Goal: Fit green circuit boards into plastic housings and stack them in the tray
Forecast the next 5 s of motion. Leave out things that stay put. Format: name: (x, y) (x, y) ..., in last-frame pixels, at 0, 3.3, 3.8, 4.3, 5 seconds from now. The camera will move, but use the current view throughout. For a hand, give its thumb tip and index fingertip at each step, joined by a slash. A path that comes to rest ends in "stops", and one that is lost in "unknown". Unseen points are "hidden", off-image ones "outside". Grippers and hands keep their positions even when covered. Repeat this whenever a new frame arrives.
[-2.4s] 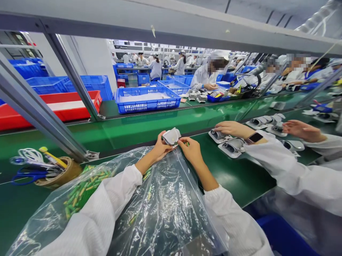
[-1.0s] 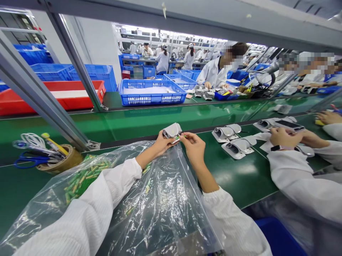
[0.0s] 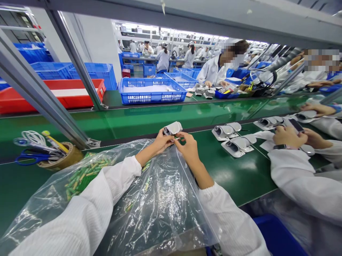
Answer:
grey and white plastic housing: (173, 130) outside outside hidden hidden
clear plastic bag of green parts: (134, 198) (162, 171) (156, 171) (132, 199) (140, 180)
left hand: (175, 138)/(169, 128) (184, 141)/(181, 132) (179, 138)/(178, 131) (174, 146)/(182, 142) (176, 142)/(180, 158)
right hand: (175, 139)/(176, 135) outside unknown

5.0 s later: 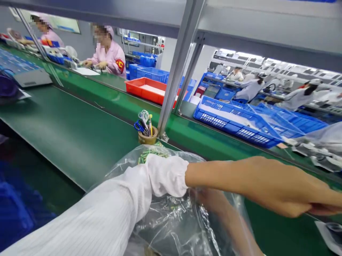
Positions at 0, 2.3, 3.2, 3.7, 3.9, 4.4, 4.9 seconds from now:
grey and white plastic housing: hidden (264, 161) (238, 164) stops
left hand: (294, 196)/(299, 219) (275, 172)/(255, 155) (238, 175)/(235, 155) (236, 174)/(234, 155) (232, 172)/(232, 155) stops
right hand: (186, 183)/(185, 174) (230, 160)/(224, 163) (257, 175)/(244, 174) (251, 175)/(247, 176) (250, 176)/(244, 175) (245, 176)/(242, 170) (250, 176)/(245, 175)

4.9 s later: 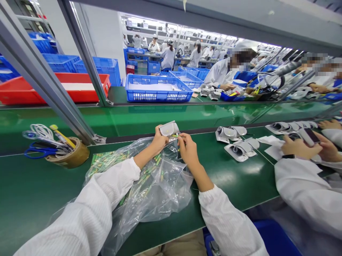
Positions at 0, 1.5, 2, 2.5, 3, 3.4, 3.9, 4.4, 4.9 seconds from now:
grey and white plastic housing: (169, 130) (168, 130) (170, 130) (174, 131) (177, 130) (176, 131) (179, 131) (178, 130) (180, 133)
left hand: (168, 141)/(164, 127) (169, 140)/(163, 128) (172, 139)/(165, 127) (170, 141)/(169, 127) (172, 138)/(168, 126) (172, 138)/(170, 127) (176, 141)/(173, 128) (175, 139)/(170, 126) (176, 144)/(173, 130)
right hand: (178, 137)/(178, 137) (178, 139)/(174, 135) (182, 134)/(180, 139) (183, 142)/(180, 138) (183, 138)/(183, 137) (182, 139)/(182, 140) (176, 143)/(174, 138) stops

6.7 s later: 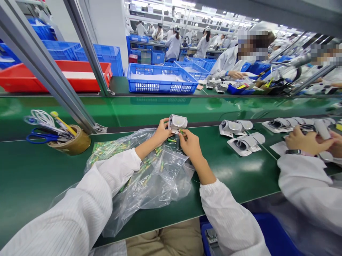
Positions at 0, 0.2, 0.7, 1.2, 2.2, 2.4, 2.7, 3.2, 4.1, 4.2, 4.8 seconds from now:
small green and gold cylindrical part: (183, 133) (185, 132) (188, 128) (179, 133) (181, 133) (185, 133) (183, 131) (181, 132) hidden hidden hidden
right hand: (180, 133)/(179, 133) (182, 131)/(180, 130) (182, 130)/(185, 124) (183, 129)/(183, 130) (186, 135)/(180, 131) (187, 132)/(187, 128) (184, 130)/(188, 127) (184, 128)/(188, 131) unknown

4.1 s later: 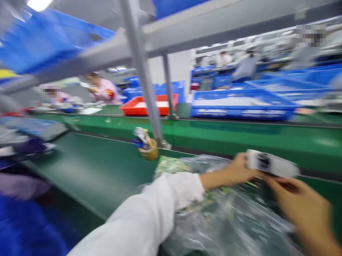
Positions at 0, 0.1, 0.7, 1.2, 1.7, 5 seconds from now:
grey and white plastic housing: hidden hidden (256, 153) (250, 149) (261, 144) hidden

